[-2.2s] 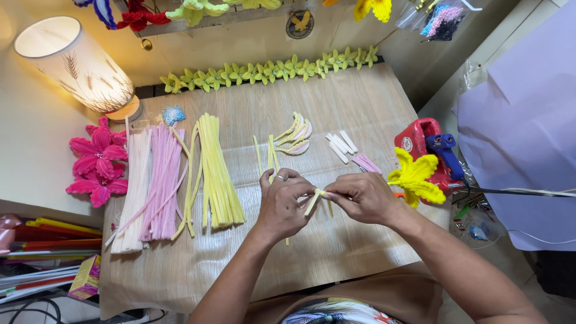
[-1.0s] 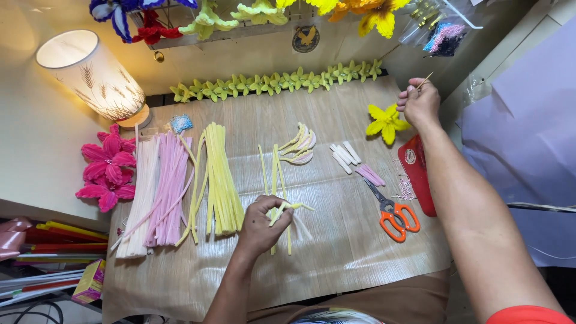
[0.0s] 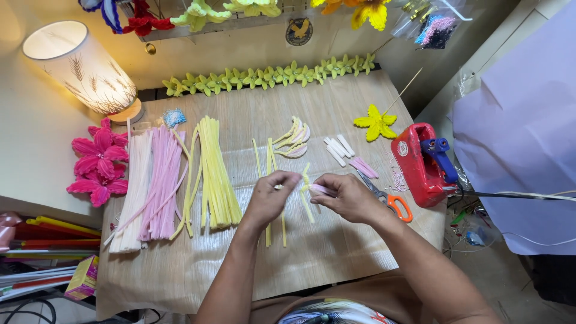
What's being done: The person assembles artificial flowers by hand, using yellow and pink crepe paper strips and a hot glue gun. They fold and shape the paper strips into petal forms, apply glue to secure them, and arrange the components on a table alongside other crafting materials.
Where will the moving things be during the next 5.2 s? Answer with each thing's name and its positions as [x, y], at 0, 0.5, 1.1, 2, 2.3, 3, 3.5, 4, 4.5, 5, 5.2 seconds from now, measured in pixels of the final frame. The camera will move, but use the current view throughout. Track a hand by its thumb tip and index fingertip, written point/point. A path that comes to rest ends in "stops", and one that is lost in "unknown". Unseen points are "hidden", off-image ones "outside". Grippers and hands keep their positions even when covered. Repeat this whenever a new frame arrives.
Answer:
yellow, pink and white pipe-cleaner petal: [309, 187] [313, 192] [308, 192] [316, 191] [315, 199] [298, 165] [302, 179] [318, 200] [314, 199] [320, 194] [319, 194]
left hand: [299, 177]/[302, 175] [309, 194]/[311, 195] [301, 194]/[300, 194] [315, 190]/[313, 190] [311, 203]/[310, 202] [292, 174]/[293, 176] [291, 188]/[292, 190] [306, 200]/[300, 199] [302, 199]/[299, 199] [336, 220]/[318, 197] [337, 223]/[318, 197]
right hand: [313, 202]/[312, 194] [317, 206]/[308, 202] [320, 188]/[321, 192] [313, 197]/[315, 212] [322, 204]/[329, 215] [311, 193]/[315, 197] [332, 203]/[340, 210] [328, 194]/[323, 188] [325, 203]/[322, 201] stops

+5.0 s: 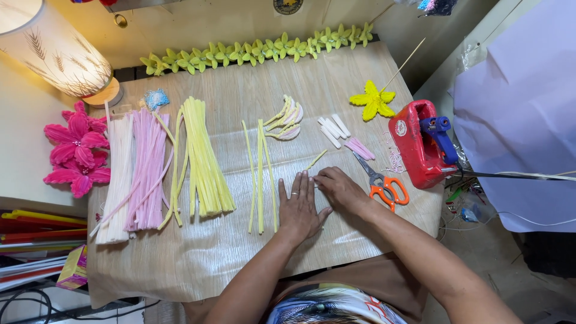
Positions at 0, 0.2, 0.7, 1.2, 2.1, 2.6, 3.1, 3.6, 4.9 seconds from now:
yellow, pink and white pipe-cleaner petal: [314, 178] [313, 177] [316, 185] [307, 182] [321, 187] [321, 186] [321, 184] [321, 183] [302, 200]
left hand: [331, 206]/[311, 181] [332, 208]/[312, 181] [333, 206]/[311, 180] [299, 201]/[301, 198] [332, 205]/[316, 176] [334, 204]/[315, 177] [334, 204]/[317, 175] [339, 204]/[317, 174] [312, 191]/[314, 196]
right hand: [319, 185]/[313, 181] [318, 185]/[317, 180] [321, 186]/[319, 184] [321, 186]/[317, 186] [322, 192]/[326, 188] [322, 184]/[321, 185] [321, 186]/[320, 186] [323, 184]/[321, 177] [315, 186]/[316, 184]

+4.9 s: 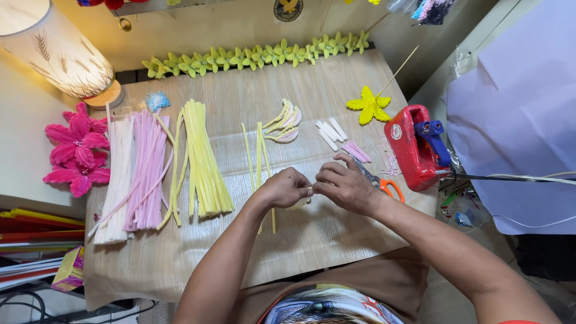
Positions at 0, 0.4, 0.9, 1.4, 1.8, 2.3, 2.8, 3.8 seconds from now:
yellow, pink and white pipe-cleaner petal: [301, 201] [310, 191] [318, 190] [318, 180] [330, 196] [315, 167] [314, 176] [313, 194]
left hand: [310, 192]/[311, 197] [314, 192]/[316, 196] [308, 194]/[314, 197] [312, 178]/[314, 187] [316, 200]/[321, 206] [312, 172]/[314, 175] [312, 181]/[321, 185] [313, 192]/[318, 198]
right hand: [313, 187]/[314, 185] [318, 186]/[322, 185] [324, 183]/[327, 187] [324, 189]/[318, 196] [330, 189]/[330, 192] [319, 168]/[317, 172] [319, 180]/[317, 180] [317, 189]/[322, 191]

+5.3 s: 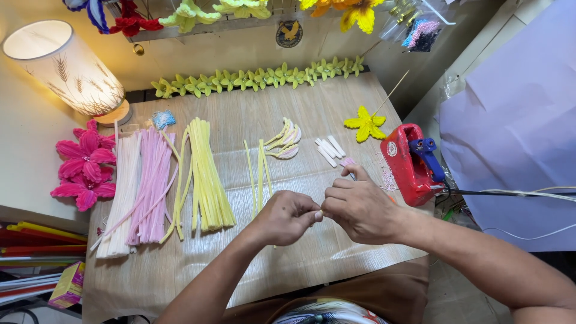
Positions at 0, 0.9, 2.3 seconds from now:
yellow, pink and white pipe-cleaner petal: [321, 213] [315, 175] [329, 198]
left hand: [315, 216]/[322, 219] [288, 183]/[289, 171] [320, 199]/[312, 218]
right hand: [323, 211]/[331, 214] [325, 194]/[320, 196] [315, 198]/[297, 183]

